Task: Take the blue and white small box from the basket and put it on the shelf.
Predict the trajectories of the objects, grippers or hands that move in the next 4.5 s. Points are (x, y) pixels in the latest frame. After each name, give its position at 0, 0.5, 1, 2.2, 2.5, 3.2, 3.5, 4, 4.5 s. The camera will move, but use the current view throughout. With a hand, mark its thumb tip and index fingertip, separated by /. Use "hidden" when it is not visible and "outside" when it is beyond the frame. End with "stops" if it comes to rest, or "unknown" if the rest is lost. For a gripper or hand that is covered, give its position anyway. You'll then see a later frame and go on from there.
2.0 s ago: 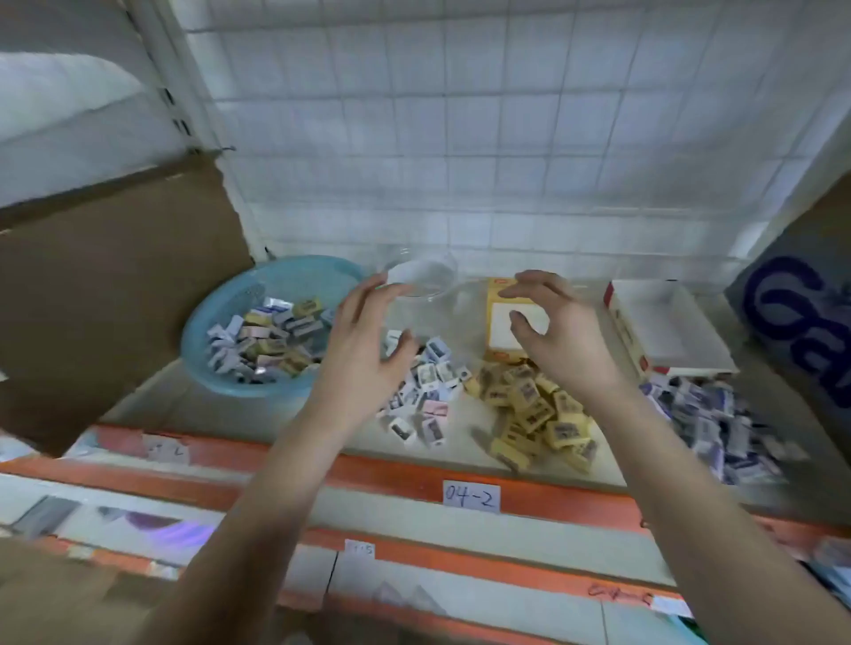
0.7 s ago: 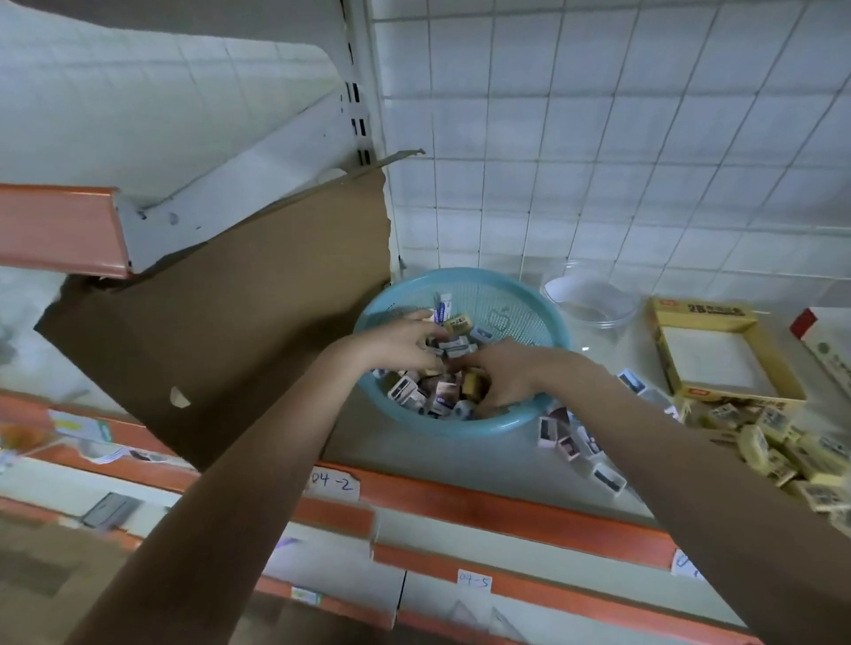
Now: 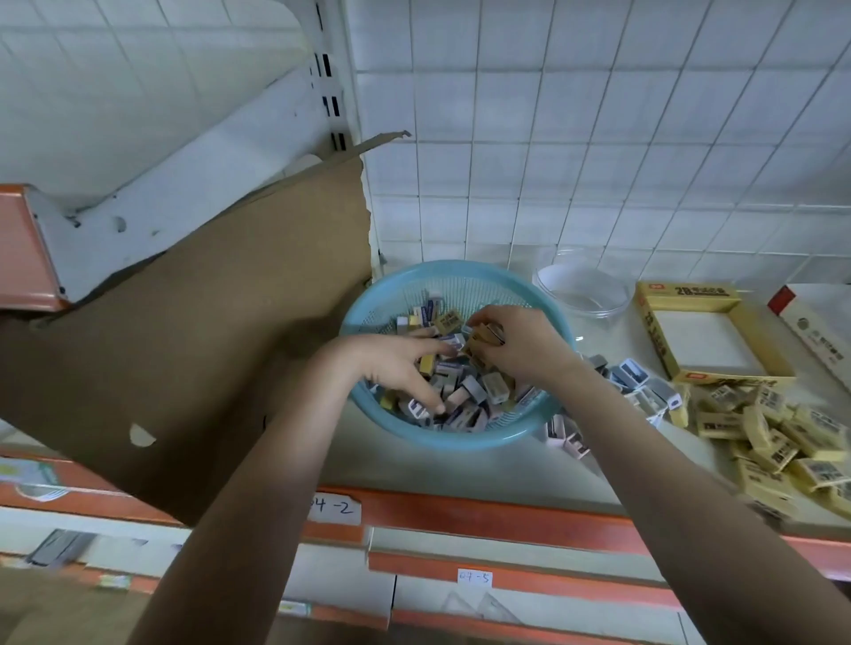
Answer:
yellow eraser: (427, 363) (432, 358) (435, 362) (475, 282) (677, 271) (822, 419) hidden hidden hidden
blue and white small box: hidden (497, 313) (510, 322) (551, 298) (803, 317) hidden hidden hidden hidden
left hand: (445, 403)/(455, 341) (439, 367)/(452, 330) (438, 376)/(453, 340) (473, 292)/(474, 260) (662, 288)/(692, 261) (815, 415)/(827, 394) (816, 400)/(833, 375) (598, 327)/(610, 295) (407, 347)/(409, 309)
right hand: (474, 338)/(466, 321) (497, 313)/(478, 292) (496, 315)/(481, 290) (578, 288)/(571, 273) (847, 315)/(839, 301) outside outside (733, 314)/(717, 298) (526, 323)/(511, 308)

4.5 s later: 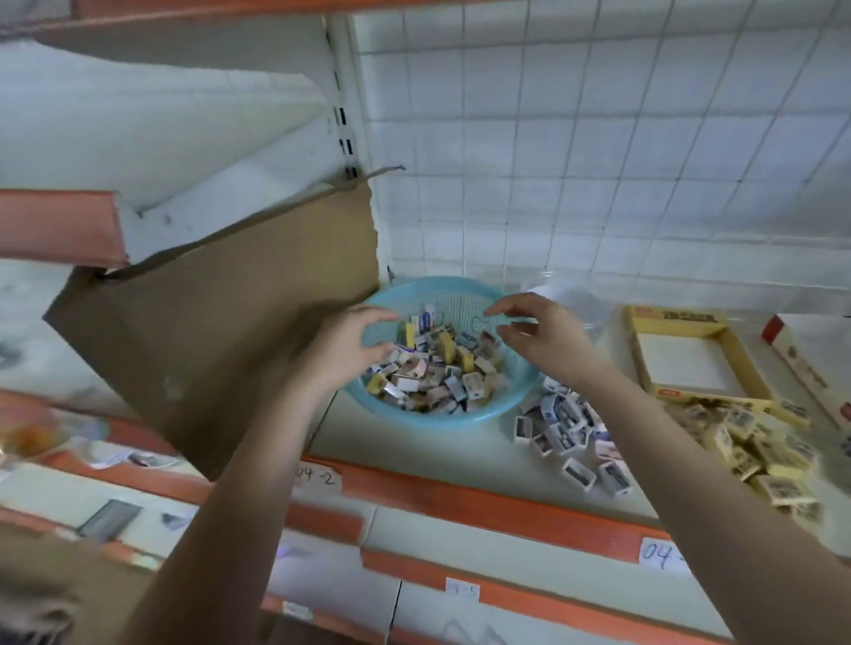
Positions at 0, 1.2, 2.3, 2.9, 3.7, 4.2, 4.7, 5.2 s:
yellow eraser: (447, 347) (428, 329) (765, 407) hidden hidden hidden hidden hidden
yellow eraser: (465, 359) (468, 319) (796, 412) hidden hidden hidden hidden hidden
left hand: (393, 345)/(398, 314) (436, 333)/(445, 323) (731, 413)/(753, 407) (788, 505)/(764, 418) (752, 466)/(733, 385) (511, 371)/(488, 318) (401, 355)/(384, 302) (400, 333)/(416, 316)
right hand: (496, 329)/(481, 314) (481, 317)/(478, 308) (813, 434)/(795, 415) (802, 424)/(774, 395) (764, 393)/(731, 362) (553, 337)/(526, 316) (452, 330)/(428, 310) (461, 351)/(436, 330)

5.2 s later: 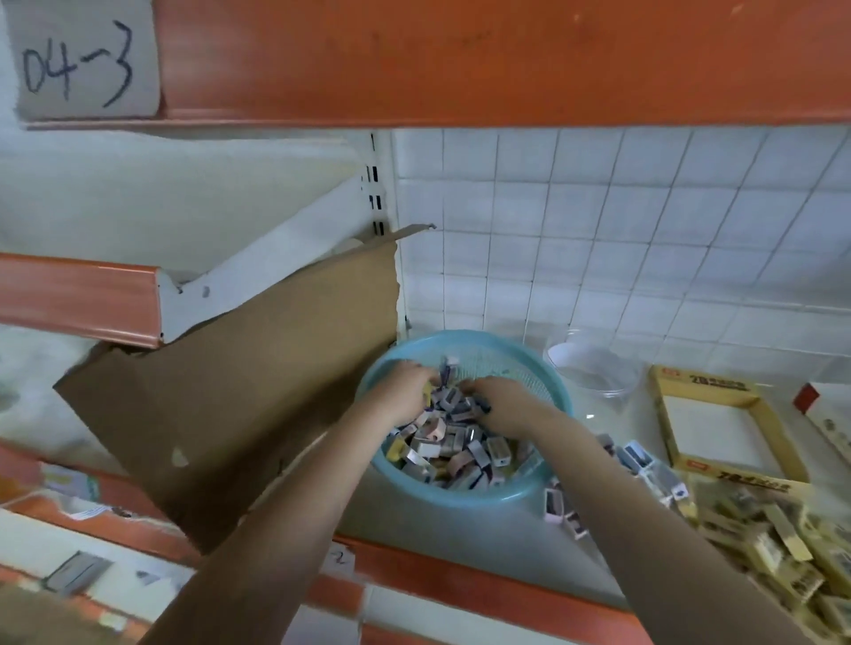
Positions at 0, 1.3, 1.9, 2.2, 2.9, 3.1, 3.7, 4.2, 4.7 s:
yellow eraser: (428, 394) (455, 365) (537, 380) (539, 383) (591, 377) (586, 382) (609, 403) (847, 473) hidden
white pencil sharpener: hidden hidden (499, 450) (501, 443) (502, 395) (504, 409) hidden hidden hidden
yellow eraser: hidden hidden hidden hidden (513, 457) (513, 457) (534, 412) (750, 464) (738, 538)
left hand: (420, 389)/(436, 370) (456, 374)/(447, 333) (503, 481)/(515, 439) (506, 459)/(508, 433) (503, 405)/(510, 380) (517, 444)/(527, 414) (538, 436)/(549, 395) (736, 496)/(767, 449) (748, 562)/(765, 511)
right hand: (484, 411)/(457, 387) (459, 375)/(455, 345) (545, 360)/(532, 360) (548, 368)/(537, 361) (589, 365)/(585, 347) (582, 372)/(578, 354) (607, 394)/(607, 371) outside/(837, 451) outside/(832, 481)

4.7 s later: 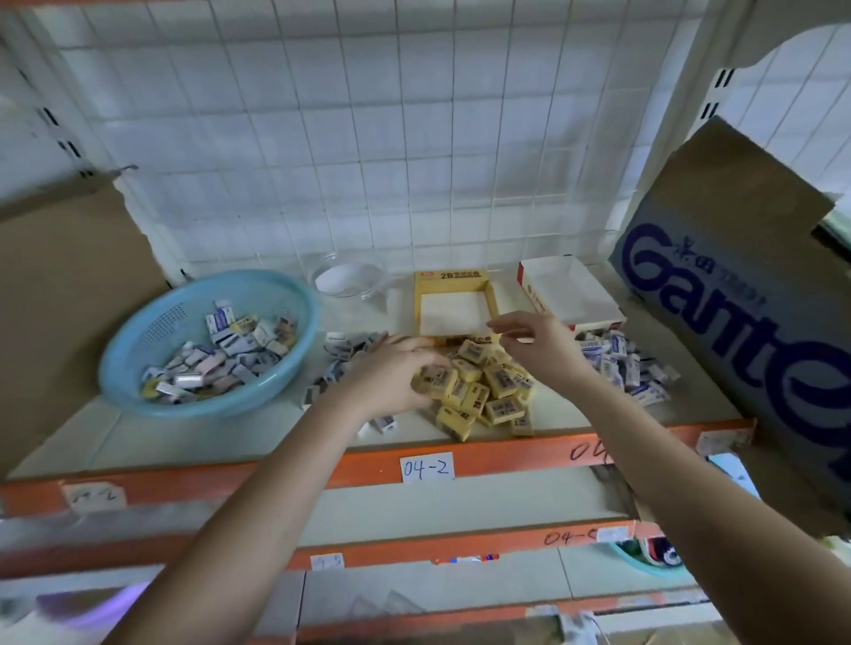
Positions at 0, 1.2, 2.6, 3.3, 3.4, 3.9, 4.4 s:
pale blue pencil sharpener: hidden hidden (240, 292) (357, 328) (346, 334) hidden hidden
white pencil sharpener: hidden hidden (274, 277) (425, 317) (411, 323) (364, 325) hidden
left hand: (436, 394)/(453, 357) (192, 342)/(199, 311) (242, 305)/(253, 280) (358, 343)/(364, 313) (350, 344)/(353, 314) (299, 328)/(310, 307) (183, 345)/(191, 323)
right hand: (507, 337)/(486, 323) (281, 307)/(258, 300) (277, 293)/(264, 266) (422, 331)/(414, 303) (404, 340)/(397, 311) (370, 325)/(362, 299) (278, 304)/(261, 293)

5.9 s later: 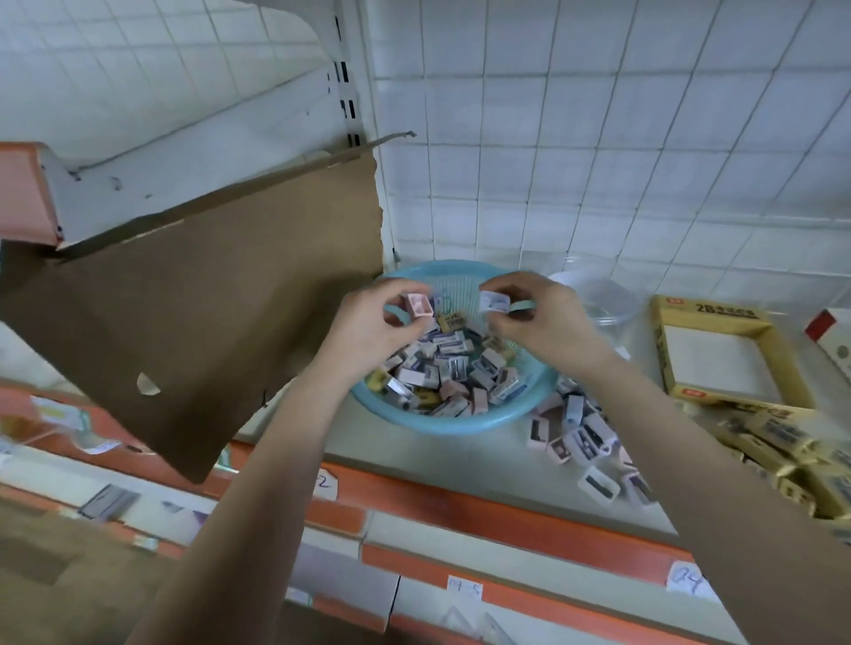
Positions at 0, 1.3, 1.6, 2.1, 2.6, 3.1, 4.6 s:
pale blue pencil sharpener: hidden hidden hidden (468, 342) (483, 293) (529, 291) hidden
pale pink pencil sharpener: hidden hidden hidden hidden (442, 366) (464, 358) hidden
left hand: (434, 320)/(442, 287) (437, 354)/(442, 320) (415, 356)/(432, 329) (423, 346)/(436, 318) (465, 397)/(467, 371) (469, 358)/(465, 346) (457, 366)/(467, 339)
right hand: (497, 314)/(485, 289) (515, 337)/(488, 318) (478, 363)/(448, 344) (467, 352)/(459, 329) (490, 304)/(473, 273) (526, 315)/(515, 277) (566, 335)/(555, 302)

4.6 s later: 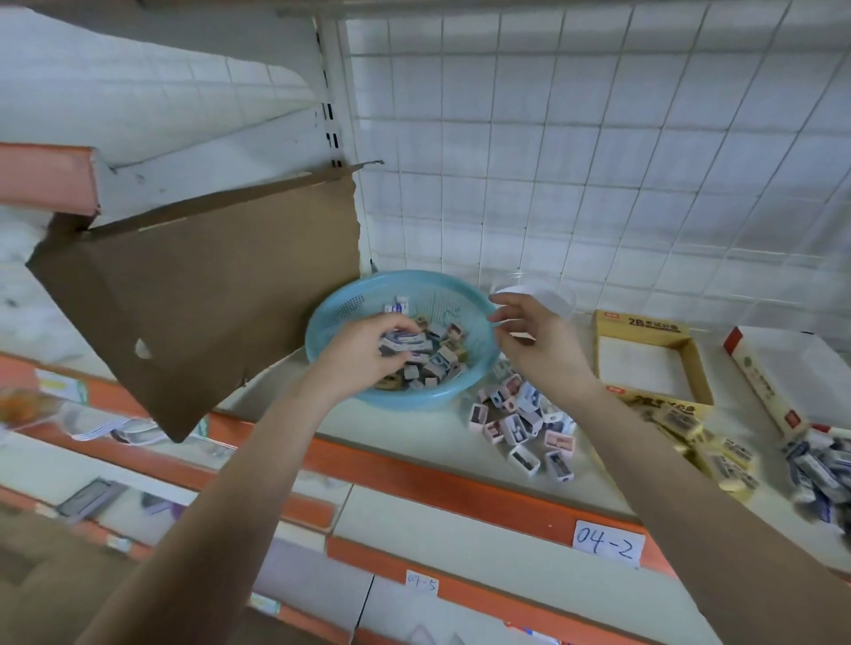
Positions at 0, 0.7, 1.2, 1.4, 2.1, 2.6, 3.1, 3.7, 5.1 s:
blue and white small box: hidden hidden (392, 342) (395, 322) (394, 304) (415, 258) (640, 311) outside hidden
blue and white small box: hidden hidden hidden hidden (422, 347) (459, 282) (724, 341) outside hidden
left hand: (408, 353)/(418, 331) (389, 329)/(401, 316) (392, 349)/(400, 335) (393, 323)/(397, 316) (396, 307)/(398, 299) (425, 265)/(425, 258) (655, 316)/(652, 313) outside (369, 323)/(379, 304)
right hand: (498, 329)/(486, 300) (451, 326)/(436, 316) (426, 340)/(414, 331) (425, 347)/(417, 337) (416, 361)/(420, 350) (461, 300)/(449, 275) (717, 355)/(717, 332) outside (437, 319)/(424, 297)

